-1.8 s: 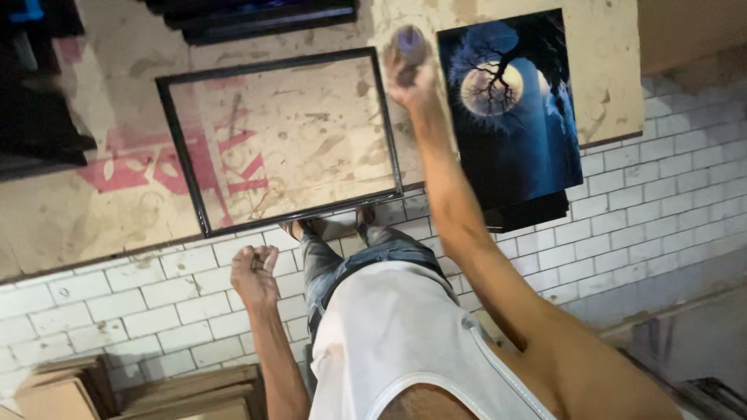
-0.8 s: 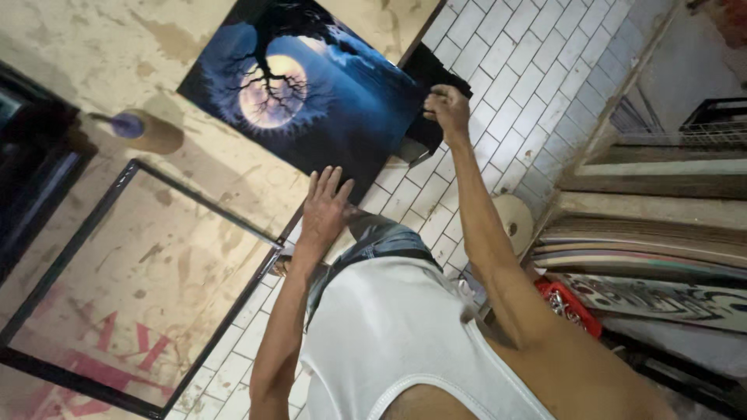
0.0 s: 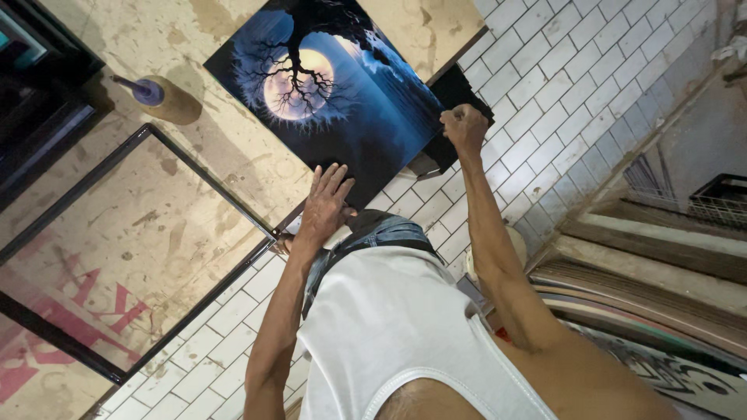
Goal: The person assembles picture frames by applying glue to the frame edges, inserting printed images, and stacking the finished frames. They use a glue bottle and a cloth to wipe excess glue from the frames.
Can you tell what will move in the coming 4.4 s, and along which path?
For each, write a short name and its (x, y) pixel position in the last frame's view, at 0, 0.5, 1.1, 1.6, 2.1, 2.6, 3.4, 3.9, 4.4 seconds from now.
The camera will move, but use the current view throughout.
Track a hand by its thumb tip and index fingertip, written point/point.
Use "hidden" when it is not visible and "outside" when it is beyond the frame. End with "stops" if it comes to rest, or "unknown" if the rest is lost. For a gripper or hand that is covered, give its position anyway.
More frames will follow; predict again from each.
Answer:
moon and tree print: (327, 93) (328, 95) (335, 77) (384, 82) (161, 283) (152, 251) (161, 234) (161, 236) (171, 217)
black picture frame: (126, 253) (126, 253) (126, 253) (126, 253) (126, 253) (126, 253) (147, 242) (144, 246) (142, 236)
left hand: (353, 214)/(353, 180) (352, 213)/(350, 175) (355, 212)/(349, 170) (193, 248)/(115, 214) (111, 376)/(87, 360) (104, 339)/(61, 326) (154, 335)/(113, 341) (152, 353)/(127, 342) (75, 275)/outside
right hand: (443, 110)/(448, 115) (440, 100)/(449, 111) (441, 116)/(440, 108) (488, 146)/(484, 96) (257, 211)/(254, 183) (245, 195)/(238, 167) (288, 210)/(291, 187) (286, 211)/(280, 187) (222, 160)/(209, 117)

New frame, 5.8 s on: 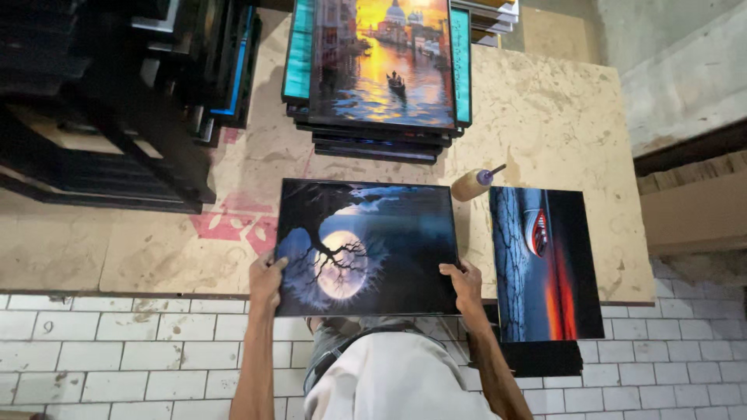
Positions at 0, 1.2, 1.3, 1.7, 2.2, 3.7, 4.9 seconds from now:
glue bottle with purple nozzle: (472, 184) (472, 184) (472, 184) (472, 184) (472, 184) (471, 187) (372, 234)
moon and tree print: (366, 247) (379, 46) (382, 48) (380, 52) (380, 44) hidden (406, 100)
black picture frame: (366, 247) (377, 52) (380, 53) (379, 56) (380, 46) hidden (405, 102)
black picture frame: hidden hidden hidden hidden hidden (267, 270) (352, 228)
left hand: (286, 260)/(284, 251) (306, 33)/(305, 28) (306, 44)/(306, 32) (297, 47)/(283, 41) (291, 66)/(274, 56) (308, 368)/(333, 340) (313, 289)/(297, 281)
right hand: (441, 265)/(445, 263) (462, 80)/(458, 83) (465, 86)/(460, 88) (473, 89)/(466, 88) (475, 110)/(469, 96) (486, 174)/(457, 167) (390, 245)/(393, 245)

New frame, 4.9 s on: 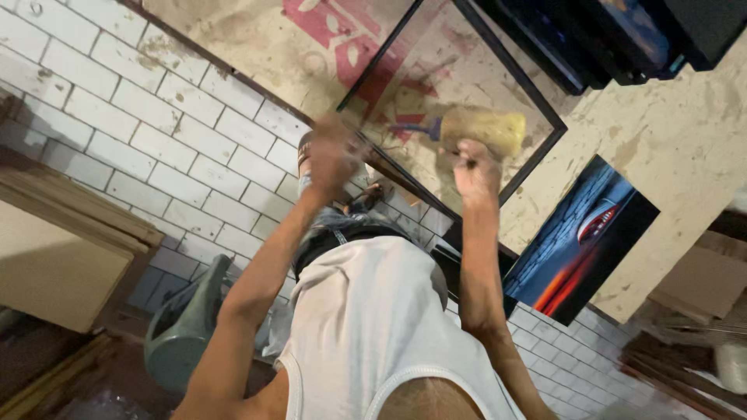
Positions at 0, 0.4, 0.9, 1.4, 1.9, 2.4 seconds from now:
glue bottle with purple nozzle: (476, 129) (434, 112) (406, 125) (420, 110) (483, 18) (483, 56)
black picture frame: (449, 107) (438, 110) (434, 111) (438, 110) (443, 106) (445, 109)
left hand: (370, 146)/(358, 128) (357, 140)/(339, 109) stops
right hand: (471, 149)/(474, 152) (434, 123)/(438, 126) (405, 137)/(411, 124) (411, 127)/(432, 99) (462, 23)/(470, 15) (458, 67)/(496, 42)

